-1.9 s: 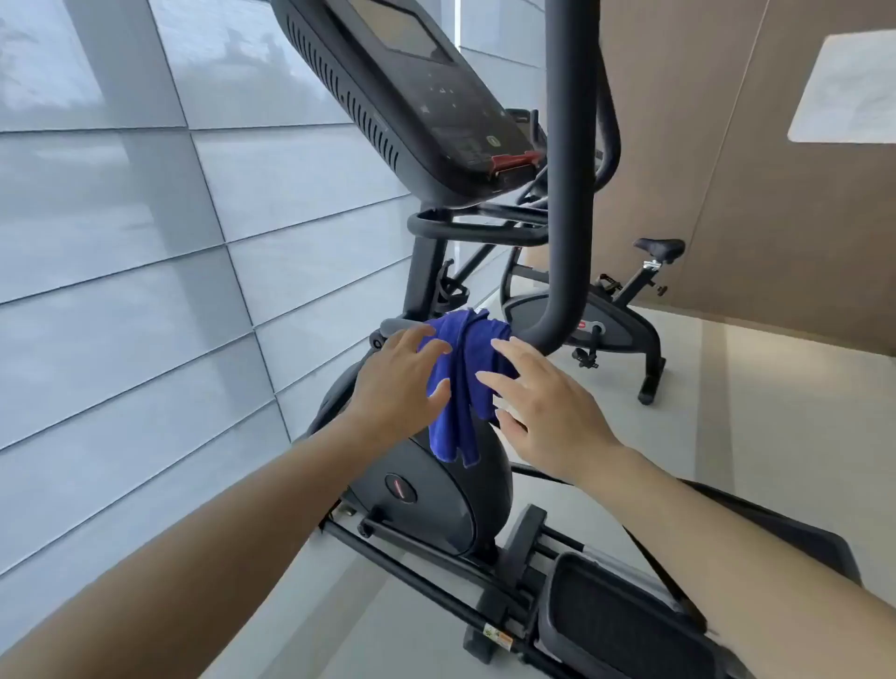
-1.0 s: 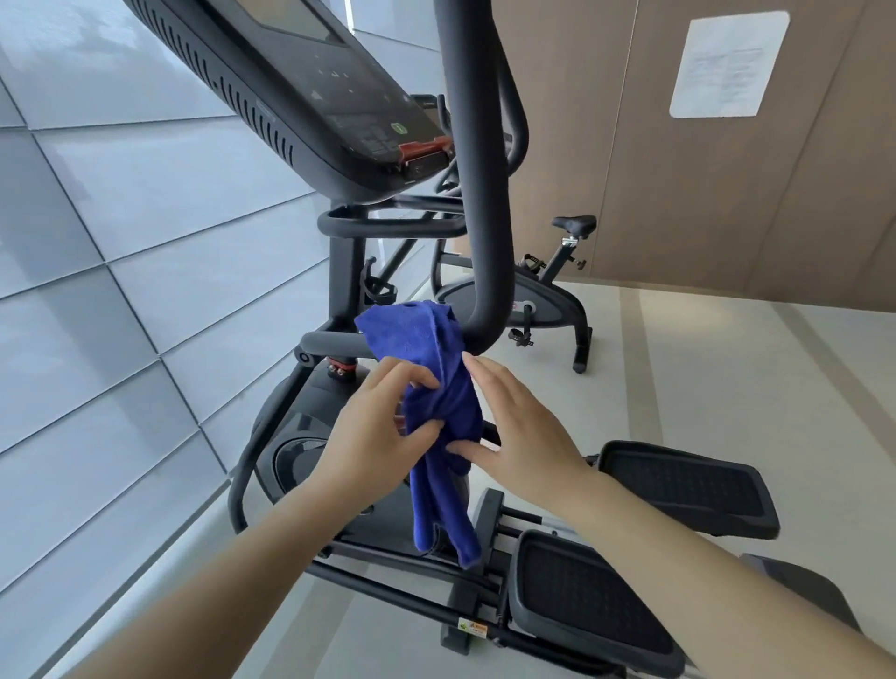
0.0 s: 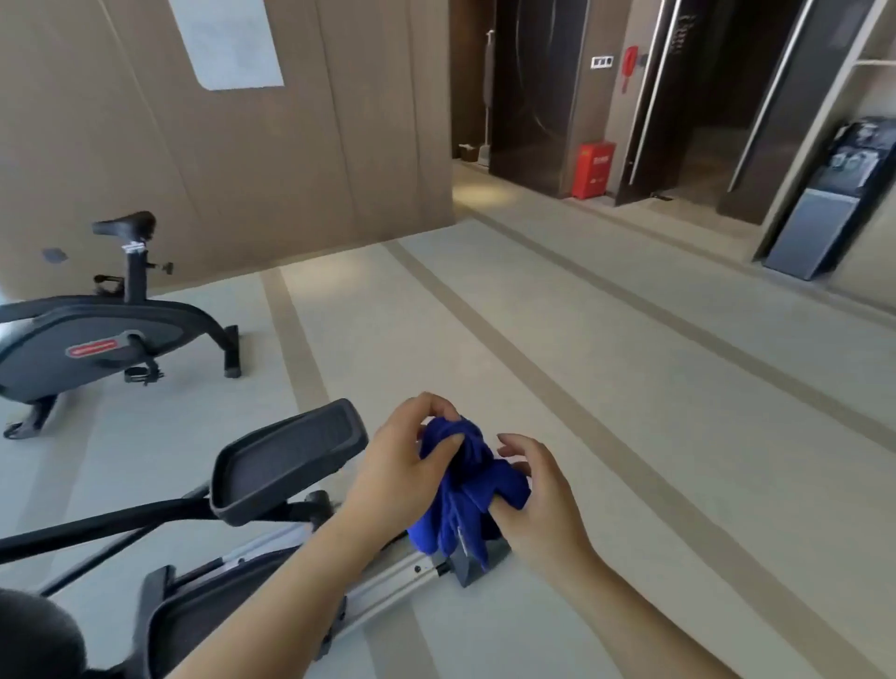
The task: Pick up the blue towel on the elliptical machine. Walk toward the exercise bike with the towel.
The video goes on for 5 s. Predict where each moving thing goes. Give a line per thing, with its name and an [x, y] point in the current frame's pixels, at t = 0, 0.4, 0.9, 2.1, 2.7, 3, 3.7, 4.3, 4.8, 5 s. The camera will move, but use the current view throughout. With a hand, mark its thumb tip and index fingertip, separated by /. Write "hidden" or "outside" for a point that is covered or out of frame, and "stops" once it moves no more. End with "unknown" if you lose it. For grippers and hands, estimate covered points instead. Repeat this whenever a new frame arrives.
blue towel: [462, 490] [617, 427] [619, 277] [520, 185] [439, 163] [410, 154] [322, 145] [243, 142] [194, 146] [159, 145]
left hand: [452, 434]/[462, 425] [613, 393]/[631, 384] [610, 257]/[623, 248] [512, 172]/[511, 165] [427, 150]/[429, 150] [396, 139]/[398, 138] [311, 138]/[311, 137] [226, 130]/[229, 126] [171, 135]/[174, 127] [134, 131]/[137, 122]
right hand: [485, 489]/[489, 441] [640, 418]/[628, 399] [638, 280]/[622, 263] [513, 168]/[510, 162] [433, 157]/[432, 149] [403, 149]/[400, 146] [315, 137]/[312, 136] [235, 139]/[234, 139] [182, 144]/[176, 142] [148, 145]/[149, 147]

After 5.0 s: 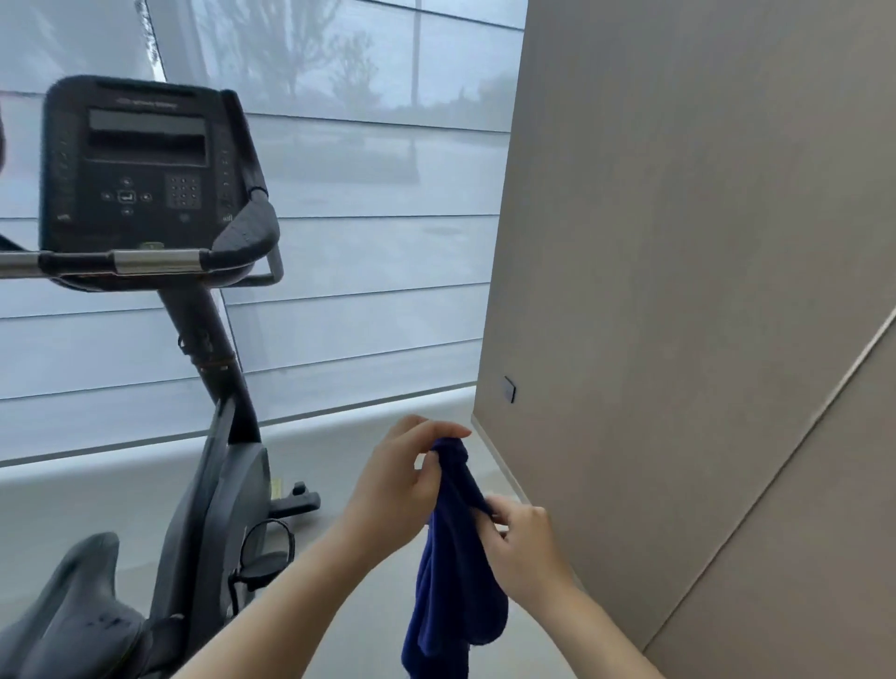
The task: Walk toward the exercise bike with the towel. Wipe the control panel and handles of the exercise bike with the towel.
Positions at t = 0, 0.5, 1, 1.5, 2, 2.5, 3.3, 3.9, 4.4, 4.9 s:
blue towel: [455, 567] [417, 359] [367, 285] [318, 234] [265, 216] [266, 221] [249, 165] [242, 164] [246, 156] [245, 146]
left hand: [429, 453]/[472, 439] [376, 314]/[383, 311] [349, 244]/[360, 239] [277, 185]/[294, 180] [242, 188]/[238, 170] [252, 193]/[252, 175] [216, 119]/[211, 82] [214, 126]/[224, 80] [213, 125]/[225, 80] [229, 130]/[231, 99]
right hand: [473, 508]/[456, 520] [426, 323]/[416, 320] [378, 286]/[377, 284] [326, 204]/[316, 195] [244, 190]/[245, 159] [251, 187]/[244, 162] [231, 134]/[236, 90] [220, 123]/[243, 99] [219, 109]/[240, 86] [230, 139]/[229, 96]

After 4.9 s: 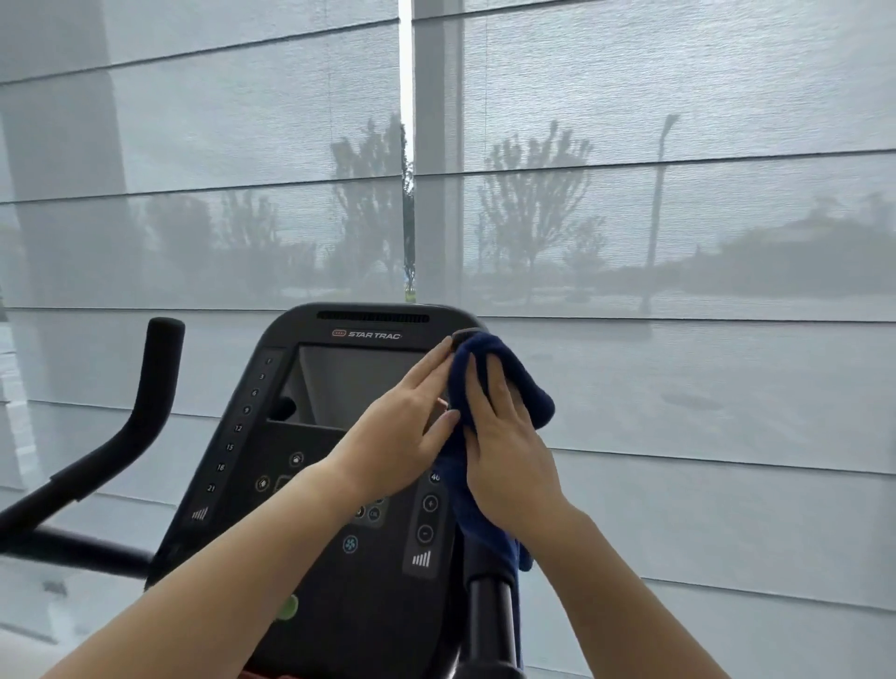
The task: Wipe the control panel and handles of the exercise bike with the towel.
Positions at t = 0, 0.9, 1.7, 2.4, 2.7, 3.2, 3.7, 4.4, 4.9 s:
blue towel: [483, 448] [491, 464] [494, 522] [505, 647] outside outside outside outside outside
left hand: [456, 413]/[474, 350] [482, 427]/[467, 359] [451, 502]/[476, 427] [470, 590]/[482, 537] [451, 620]/[454, 581] outside/[434, 662] outside outside outside
right hand: [456, 426]/[470, 350] [476, 420]/[465, 361] [499, 464]/[491, 418] [500, 574]/[475, 548] [462, 590]/[440, 550] [480, 623]/[456, 650] outside outside outside

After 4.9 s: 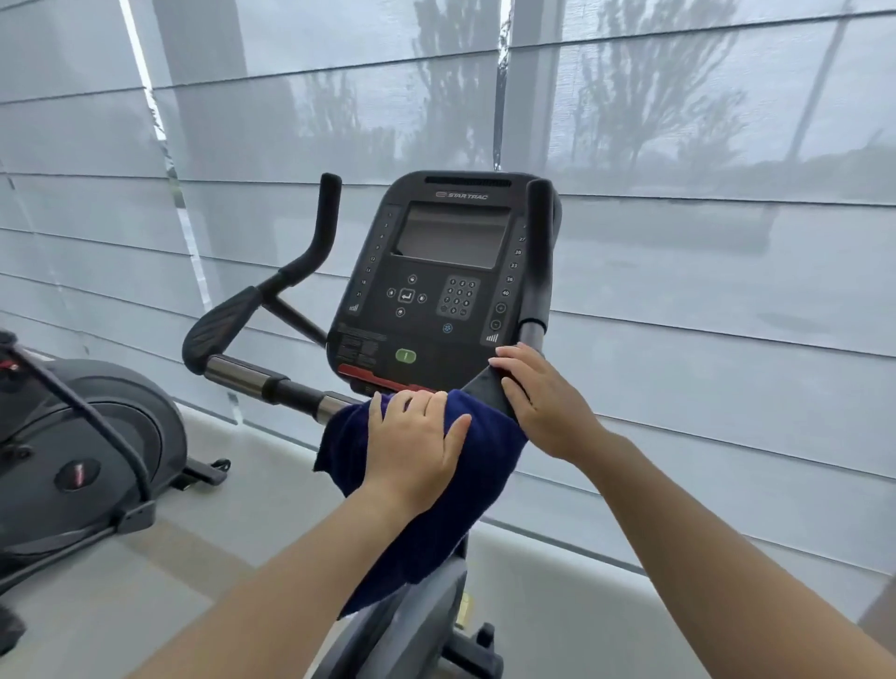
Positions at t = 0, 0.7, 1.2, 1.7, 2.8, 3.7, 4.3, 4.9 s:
blue towel: [427, 490] [434, 510] [418, 493] [436, 489] [516, 413] [521, 377] [501, 401] [491, 423]
left hand: [458, 414]/[444, 402] [486, 419]/[463, 391] [468, 407]/[454, 399] [454, 382]/[456, 389] [540, 332]/[507, 317] [547, 314]/[514, 282] [552, 338]/[531, 294] [485, 372]/[477, 333]
right hand: [505, 376]/[490, 361] [510, 374]/[497, 353] [507, 384]/[497, 357] [548, 355]/[529, 341] [544, 325]/[529, 304] [555, 293]/[546, 272] [570, 317]/[555, 294] [497, 344]/[536, 292]

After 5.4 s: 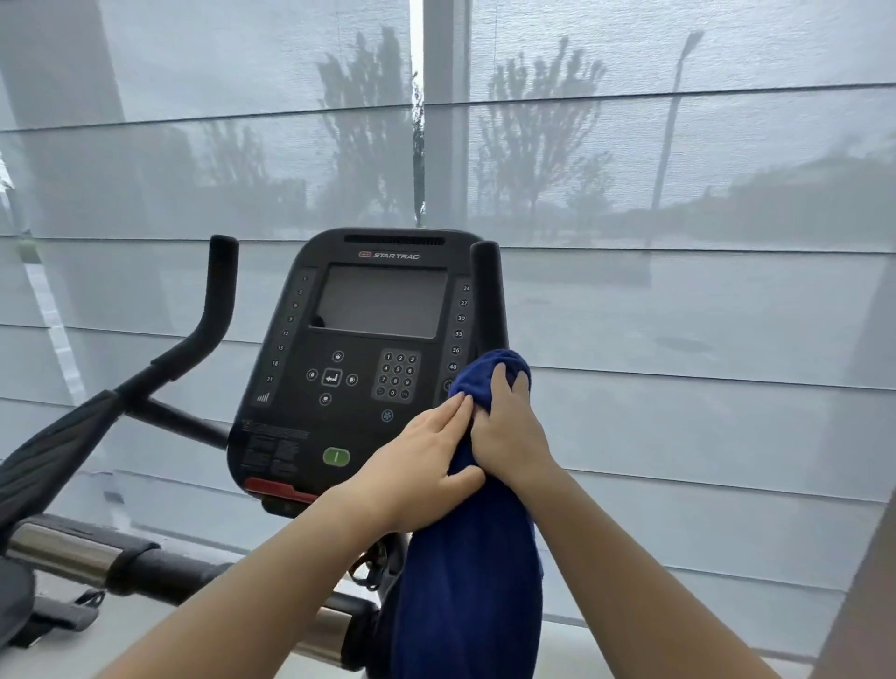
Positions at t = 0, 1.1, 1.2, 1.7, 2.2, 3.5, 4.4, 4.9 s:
blue towel: [476, 525] [481, 451] [481, 470] [482, 515] [500, 572] [362, 637] [345, 627] [335, 651]
left hand: [480, 463]/[475, 388] [454, 389]/[483, 324] [458, 399]/[492, 339] [433, 473]/[483, 427] [457, 601]/[502, 528] [284, 635]/[319, 559] [301, 618]/[299, 594] [313, 605]/[311, 578]
right hand: [478, 399]/[501, 355] [484, 336]/[499, 306] [494, 352]/[497, 334] [490, 442]/[492, 434] [517, 545]/[509, 529] outside/[373, 531] [340, 642]/[355, 582] [343, 645]/[358, 581]

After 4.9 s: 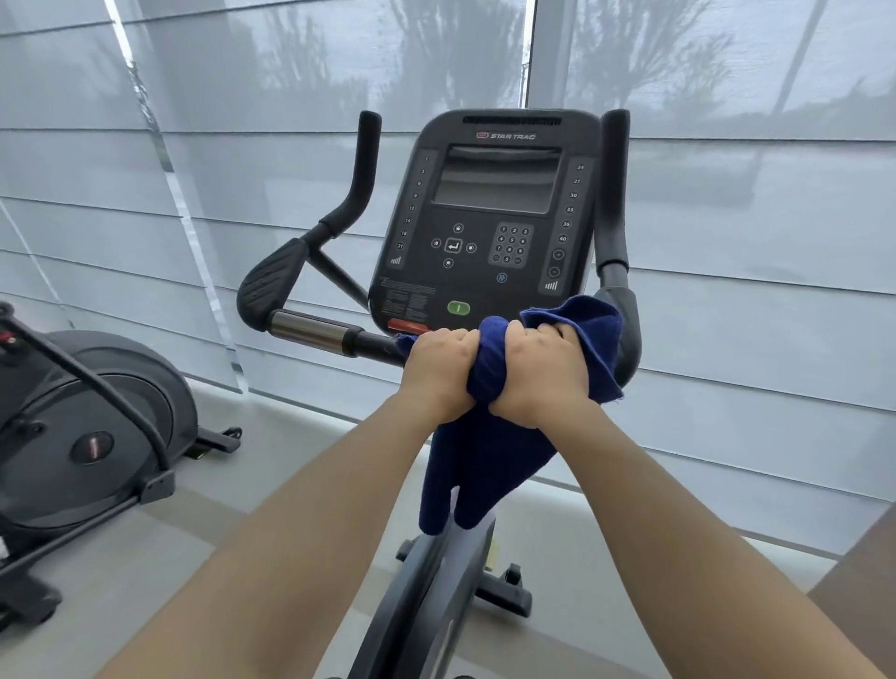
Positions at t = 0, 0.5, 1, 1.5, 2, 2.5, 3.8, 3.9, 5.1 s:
blue towel: [493, 399] [493, 398] [409, 376] [384, 374] [383, 375] [372, 369] [277, 351] [282, 343] [236, 292]
left hand: [475, 374]/[473, 358] [471, 374]/[473, 357] [382, 345]/[393, 333] [372, 348]/[379, 341] [373, 350]/[376, 343] [362, 353]/[366, 324] [283, 327]/[295, 305] [284, 327]/[298, 301] [237, 286]/[248, 238]
right hand: [499, 395]/[513, 355] [497, 397]/[512, 353] [405, 373]/[430, 319] [416, 367]/[412, 343] [415, 359]/[413, 337] [395, 361]/[408, 329] [288, 331]/[303, 310] [290, 312]/[307, 314] [237, 287]/[270, 254]

